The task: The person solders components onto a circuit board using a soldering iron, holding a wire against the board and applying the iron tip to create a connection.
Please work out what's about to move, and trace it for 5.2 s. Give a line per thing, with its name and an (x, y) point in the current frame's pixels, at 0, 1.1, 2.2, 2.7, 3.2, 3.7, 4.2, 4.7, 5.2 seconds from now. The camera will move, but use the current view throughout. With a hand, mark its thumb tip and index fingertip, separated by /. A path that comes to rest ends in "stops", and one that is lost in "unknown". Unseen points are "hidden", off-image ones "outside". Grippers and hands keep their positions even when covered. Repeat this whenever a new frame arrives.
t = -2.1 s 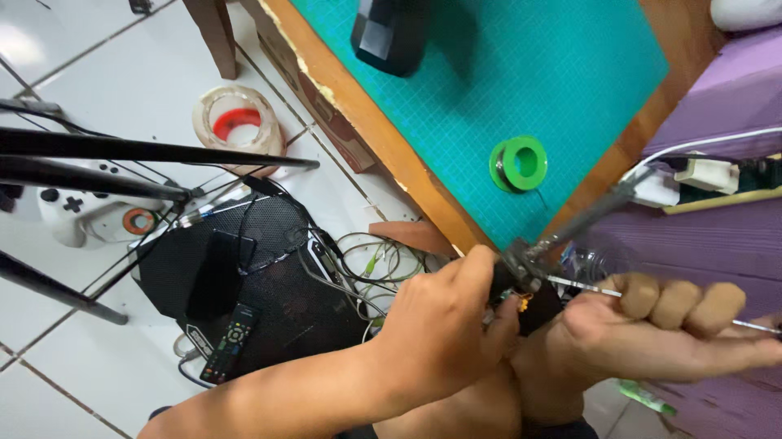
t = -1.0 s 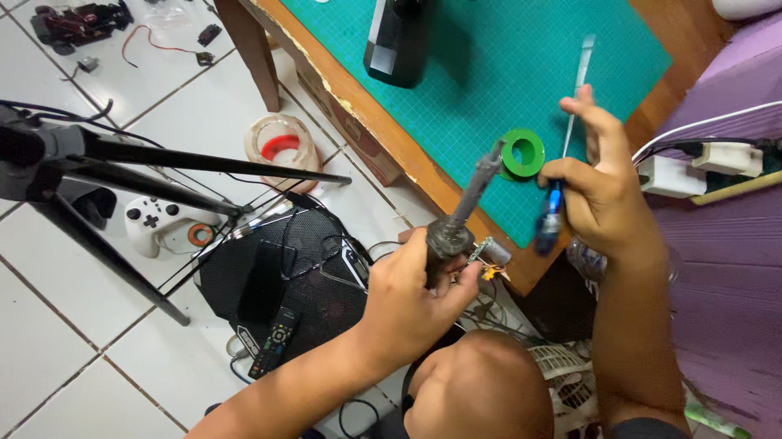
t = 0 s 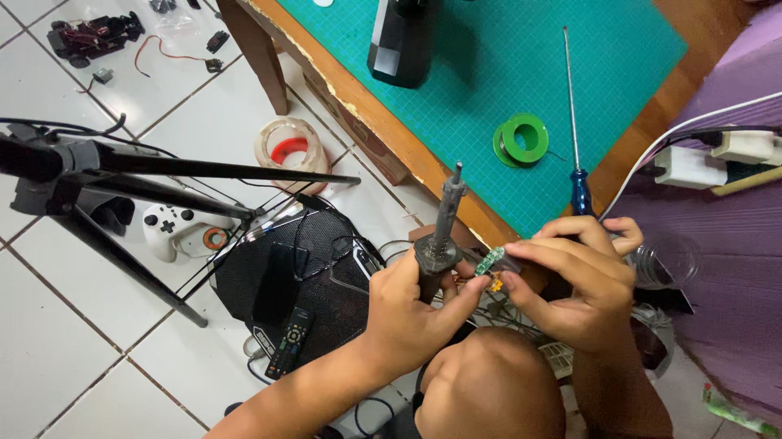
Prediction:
soldering iron: (436, 251) (443, 245) (443, 252) (442, 255) (437, 257) (453, 279) (451, 295) (428, 301) (405, 299)
long screwdriver with blue handle: (574, 130) (574, 130) (574, 130) (574, 130) (574, 130) (574, 130) (574, 130) (574, 130) (676, 171)
small green circuit board with motor and wires: (491, 261) (495, 278) (495, 285) (493, 287) (509, 280) (537, 218) (532, 225) (523, 225) (523, 225)
left hand: (484, 279)/(461, 269) (492, 297)/(480, 276) (495, 303)/(480, 270) (496, 307)/(478, 272) (490, 297)/(473, 256) (446, 300)/(433, 300) (440, 314)/(422, 319) (423, 317)/(407, 326) (398, 321)/(391, 329)
right hand: (498, 273)/(515, 249) (498, 291)/(516, 267) (504, 286)/(501, 262) (507, 284)/(505, 267) (522, 282)/(534, 267) (546, 239)/(562, 222) (537, 246)/(555, 229) (602, 192)/(582, 172) (654, 220)/(665, 211)

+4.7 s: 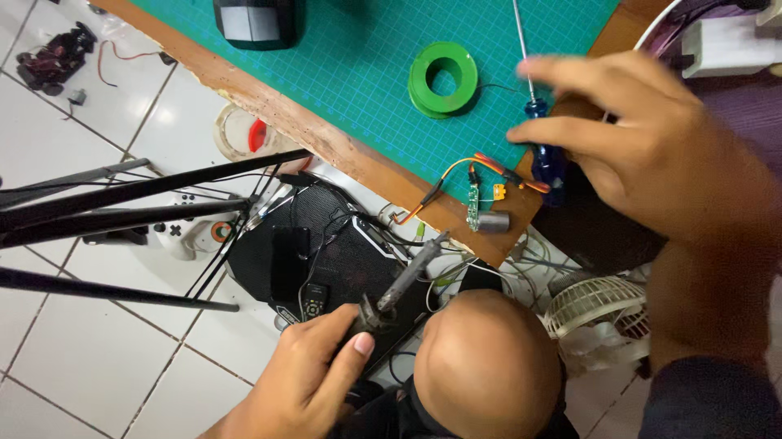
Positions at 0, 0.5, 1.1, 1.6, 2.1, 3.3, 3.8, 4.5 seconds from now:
soldering iron: (375, 315) (345, 319) (345, 324) (341, 324) (337, 332) (329, 348) (369, 339) (385, 336)
long screwdriver with blue handle: (528, 71) (691, 79) (680, 219) (691, 221) (696, 208) (686, 288) (715, 219) (733, 199)
left hand: (365, 337)/(354, 345) (332, 348)/(334, 352) (333, 355)/(326, 361) (330, 355)/(323, 362) (323, 364)/(316, 370) (318, 375)/(316, 376) (359, 364)/(354, 368) (377, 351)/(366, 372)
right hand: (577, 139)/(531, 123) (661, 165)/(673, 150) (698, 224)/(694, 212) (726, 237)/(707, 226) (777, 212)/(744, 203) outside outside outside

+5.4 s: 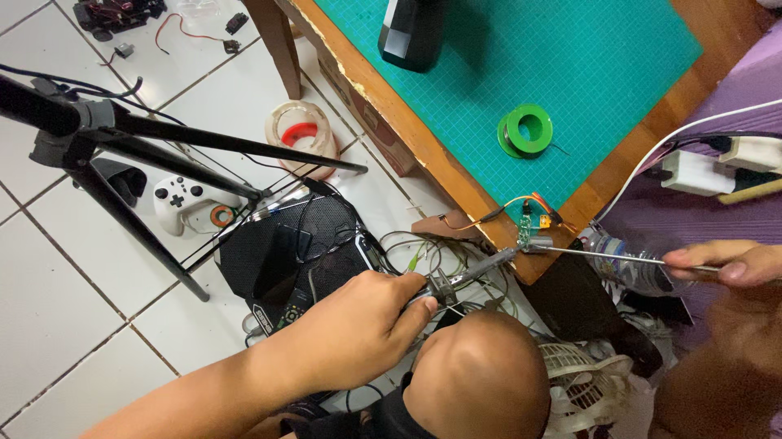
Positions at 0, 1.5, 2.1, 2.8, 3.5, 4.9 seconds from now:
soldering iron: (441, 288) (441, 289) (443, 289) (447, 288) (449, 284) (445, 271)
long screwdriver with blue handle: (696, 267) (700, 264) (699, 270) (694, 301) (697, 298) (688, 307)
left hand: (433, 304)/(405, 318) (434, 303)/(407, 322) (434, 303)/(408, 322) (441, 303)/(412, 319) (443, 298)/(416, 313) (440, 282)/(415, 296)
right hand: outside/(731, 268) outside/(730, 274) outside/(734, 280) (781, 342)/(720, 313) outside/(723, 312) (731, 326)/(713, 311)

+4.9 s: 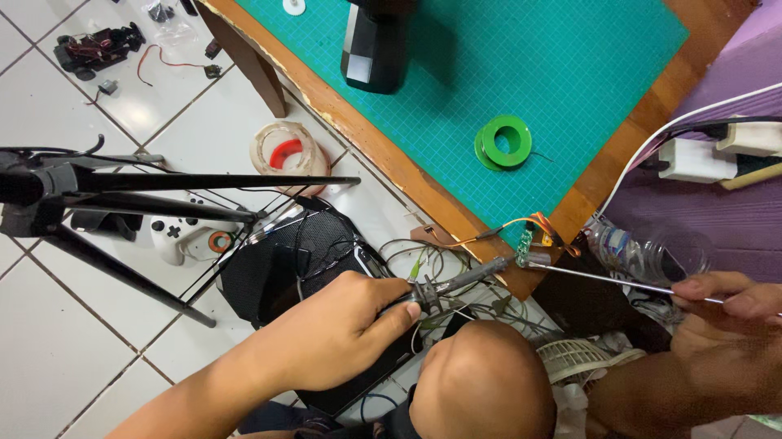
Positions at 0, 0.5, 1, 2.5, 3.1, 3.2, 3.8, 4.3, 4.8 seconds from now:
long screwdriver with blue handle: (703, 298) (708, 298) (706, 300) (706, 301) (687, 296) (682, 294) (669, 295) (667, 289) (668, 280)
right hand: (750, 317)/(731, 301) (742, 320)/(743, 296) (760, 331)/(752, 293) (755, 326)/(743, 296) outside/(714, 310) outside/(704, 307) (770, 331)/(698, 313) (763, 325)/(690, 299) (757, 314)/(691, 297)

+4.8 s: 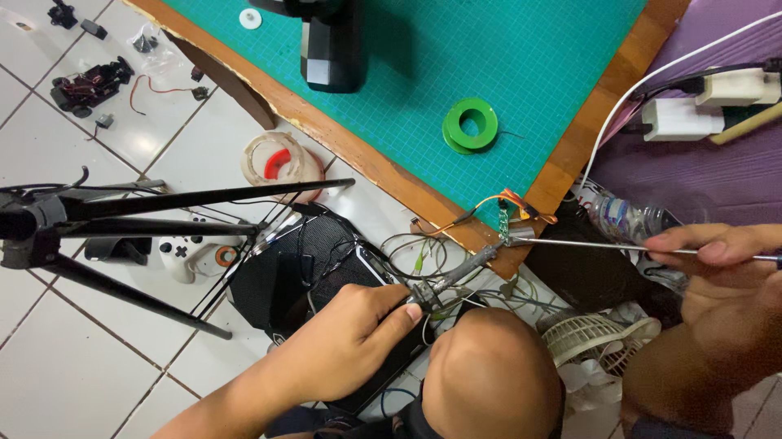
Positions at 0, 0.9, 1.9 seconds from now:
right hand: outside/(710, 267) (754, 270)/(713, 261) (760, 271)/(704, 264)

